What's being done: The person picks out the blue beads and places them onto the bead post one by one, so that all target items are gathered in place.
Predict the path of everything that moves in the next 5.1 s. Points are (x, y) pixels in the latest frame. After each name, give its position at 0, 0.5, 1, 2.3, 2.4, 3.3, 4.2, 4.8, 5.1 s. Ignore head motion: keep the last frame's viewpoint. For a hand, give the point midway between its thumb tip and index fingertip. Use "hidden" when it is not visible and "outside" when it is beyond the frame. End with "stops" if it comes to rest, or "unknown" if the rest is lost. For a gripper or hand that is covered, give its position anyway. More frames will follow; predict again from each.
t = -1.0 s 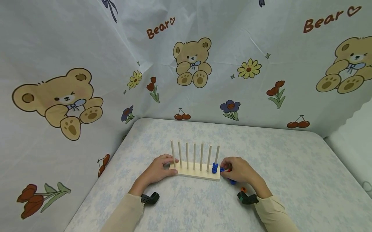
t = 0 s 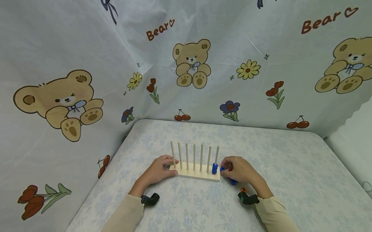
blue bead: (222, 169) (223, 165) (223, 163) (226, 153) (226, 153) (227, 142) (228, 138) (225, 139) (223, 140)
right hand: (224, 172) (225, 169) (225, 167) (227, 155) (227, 154) (229, 143) (229, 140) (227, 141) (224, 142)

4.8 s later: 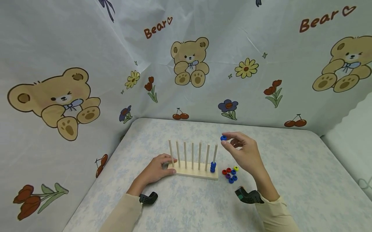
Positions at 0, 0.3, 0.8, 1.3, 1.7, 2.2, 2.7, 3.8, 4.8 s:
blue bead: (224, 138) (222, 139) (219, 141) (217, 142) (217, 143) (217, 144) (217, 145) (213, 162) (213, 162)
right hand: (225, 140) (223, 141) (220, 143) (219, 144) (219, 145) (218, 146) (218, 147) (218, 148) (223, 146)

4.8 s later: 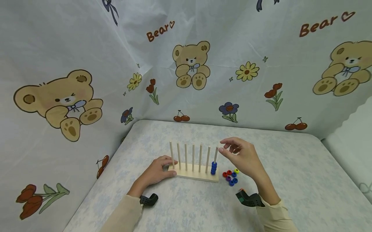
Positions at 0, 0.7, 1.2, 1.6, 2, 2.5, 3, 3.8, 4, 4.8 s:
right hand: (223, 148) (235, 142) (241, 142) (244, 146) (242, 150) (243, 157) (242, 162) (238, 170) (237, 171) (236, 177)

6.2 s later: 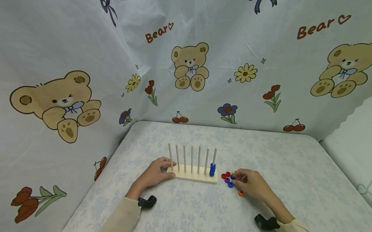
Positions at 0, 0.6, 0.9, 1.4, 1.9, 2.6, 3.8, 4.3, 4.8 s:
blue bead: (232, 177) (232, 176) (233, 175) (233, 174) (233, 173) (233, 173) (233, 166) (232, 161) (230, 156)
right hand: (235, 181) (234, 179) (235, 178) (235, 176) (235, 176) (235, 176) (236, 169) (235, 164) (232, 158)

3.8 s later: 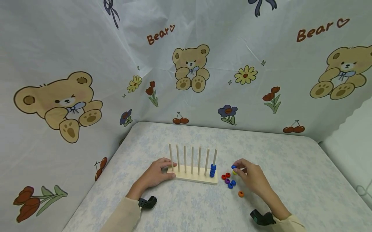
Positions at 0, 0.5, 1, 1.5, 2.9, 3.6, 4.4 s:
blue bead: (234, 167) (233, 162) (230, 157) (229, 152) (228, 141) (226, 141) (221, 145)
right hand: (237, 169) (235, 164) (232, 159) (230, 154) (230, 142) (229, 142) (223, 146)

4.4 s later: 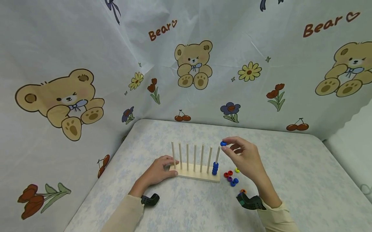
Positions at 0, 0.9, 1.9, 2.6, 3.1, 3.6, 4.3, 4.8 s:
blue bead: (224, 144) (219, 146) (219, 148) (219, 149) (219, 150) (216, 162) stops
right hand: (226, 145) (222, 148) (221, 150) (221, 151) (221, 151) (221, 152) (224, 150) (229, 148)

